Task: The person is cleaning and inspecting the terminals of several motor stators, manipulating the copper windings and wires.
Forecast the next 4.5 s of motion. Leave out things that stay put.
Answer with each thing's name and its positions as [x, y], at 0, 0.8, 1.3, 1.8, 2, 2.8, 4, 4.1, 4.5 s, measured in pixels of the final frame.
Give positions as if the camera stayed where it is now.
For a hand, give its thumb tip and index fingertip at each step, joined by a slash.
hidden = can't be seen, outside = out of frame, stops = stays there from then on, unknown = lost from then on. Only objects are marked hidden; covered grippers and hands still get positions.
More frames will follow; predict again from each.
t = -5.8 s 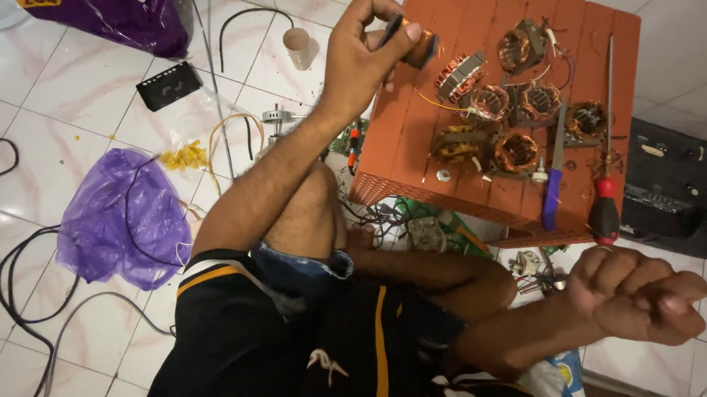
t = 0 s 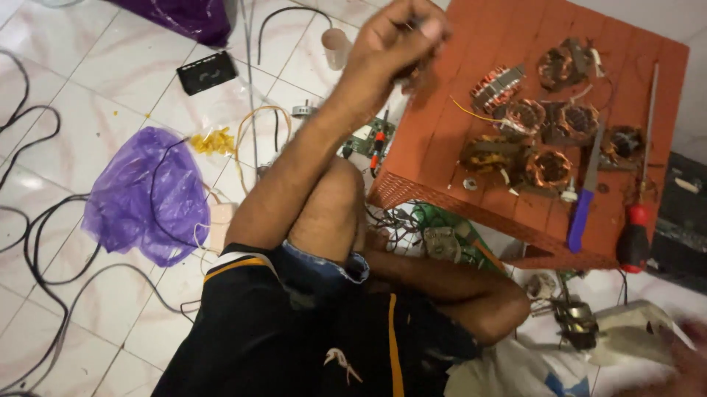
small copper coil with dark core: [421, 39] [469, 115] [464, 119] [460, 121] [430, 59] hidden hidden hidden hidden
left hand: [432, 33]/[439, 36] [505, 125]/[472, 130] [499, 125]/[464, 138] [496, 128]/[461, 138] [463, 59]/[446, 76] [365, 172]/[362, 169] [512, 235]/[551, 226] [515, 231]/[518, 233] [531, 166]/[521, 171]
right hand: [680, 326]/[683, 297] [440, 225]/[425, 215] [428, 230]/[414, 227] [418, 240]/[402, 241] [364, 304]/[357, 308] [393, 256]/[384, 253] [489, 257]/[482, 247] [518, 259]/[510, 245] [659, 324]/[658, 314]

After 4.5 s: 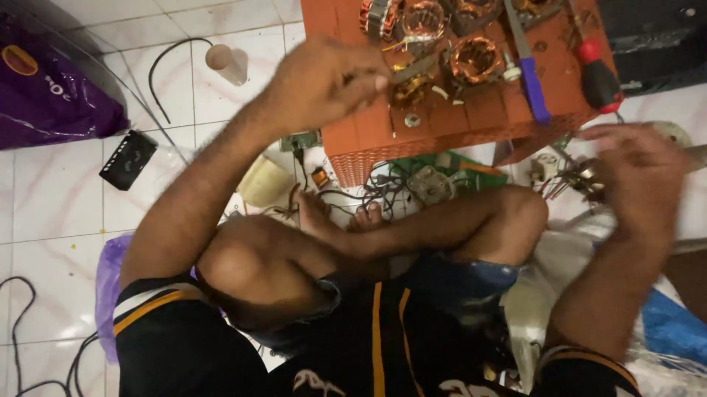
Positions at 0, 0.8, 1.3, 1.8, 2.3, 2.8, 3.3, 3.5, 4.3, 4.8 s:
left hand: [383, 87]/[381, 95] [493, 189]/[532, 130] [401, 101]/[413, 100] [444, 204]/[456, 199] [442, 168]/[446, 147] [415, 148]/[422, 144] [403, 129]/[413, 124] [410, 138]/[419, 133] [403, 92]/[403, 59] [394, 89]/[402, 63]
right hand: [601, 149]/[596, 141] [551, 167]/[552, 149] [656, 190]/[647, 178] [461, 124]/[436, 117] [450, 132]/[438, 121] [404, 183]/[404, 189] [422, 172]/[406, 169] [420, 168]/[409, 153] [431, 128]/[425, 123] [441, 102]/[434, 93]

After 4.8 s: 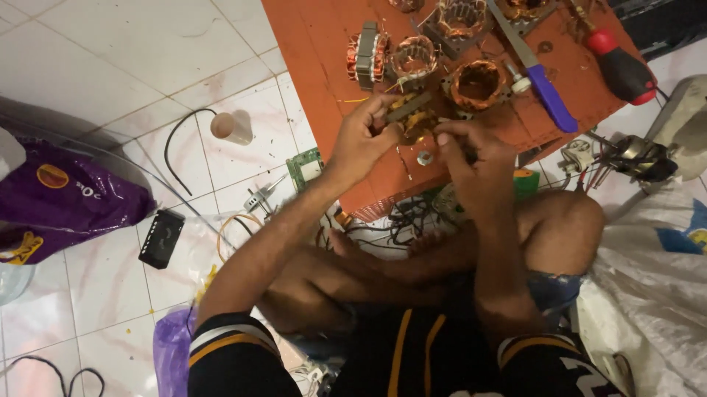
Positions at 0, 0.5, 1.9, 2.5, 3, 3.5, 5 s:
motor stator with yellowish windings: [411, 112] [406, 115] [374, 89] [379, 83] [374, 81] [378, 85] [365, 85]
left hand: [400, 128]/[404, 103] [391, 125]/[391, 92] [350, 100]/[362, 66] [354, 97]/[364, 71] [350, 95]/[359, 70] [353, 92]/[359, 70] [345, 86]/[356, 75]
right hand: [449, 134]/[441, 127] [449, 121]/[444, 113] [462, 132]/[454, 124] [460, 137]/[453, 131] [455, 137]/[449, 128] [455, 140]/[448, 132] [433, 119]/[434, 120]

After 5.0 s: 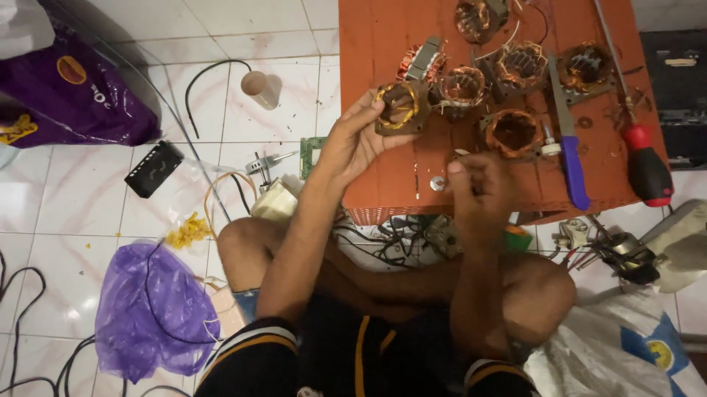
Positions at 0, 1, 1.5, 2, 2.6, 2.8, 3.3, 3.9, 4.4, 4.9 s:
motor stator with yellowish windings: [400, 107] [422, 138] [424, 139] [423, 144] [425, 153] [424, 154] [423, 146] [429, 134] [431, 133] [433, 129]
left hand: [380, 101]/[393, 92] [419, 139]/[423, 99] [425, 158]/[433, 110] [417, 160]/[429, 115] [413, 164]/[434, 120] [406, 162]/[436, 119] [391, 128]/[397, 110] [423, 149]/[422, 145] [420, 146]/[423, 143] [414, 142]/[420, 142]
right hand: [454, 163]/[454, 164] [439, 164]/[439, 166] [439, 162]/[442, 165] [436, 164]/[444, 155] [440, 169]/[444, 169] [435, 173]/[443, 160] [438, 173]/[448, 147] [441, 159]/[452, 142] [439, 157]/[449, 139] [442, 153]/[454, 137]

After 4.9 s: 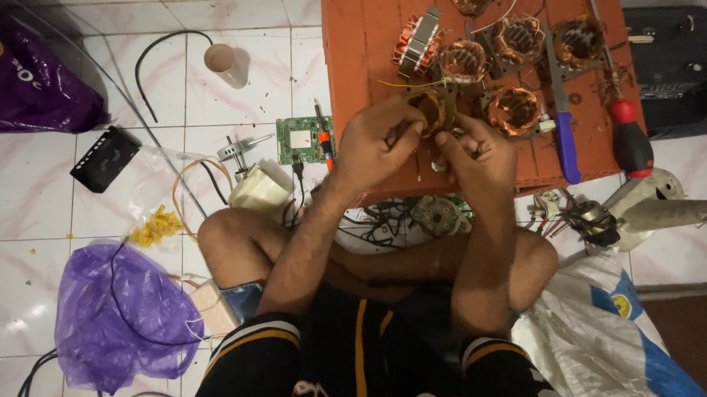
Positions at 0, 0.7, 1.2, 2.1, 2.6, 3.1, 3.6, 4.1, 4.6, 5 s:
left hand: [418, 124]/[423, 124] [415, 124]/[423, 135] [419, 124]/[428, 131] [426, 131]/[432, 132] [435, 143]/[438, 137] [435, 148]/[436, 144] [441, 150]/[438, 146] [441, 149]/[438, 146] [440, 136]/[441, 146] [444, 136]/[443, 150]
right hand: [441, 135]/[450, 117] [441, 130]/[445, 124] [446, 131]/[440, 159] [406, 215]/[398, 206] [387, 242]/[372, 235] [440, 253]/[430, 244] [425, 232]/[404, 215] [387, 231]/[359, 215] [448, 162]/[451, 155] [449, 153]/[438, 149]

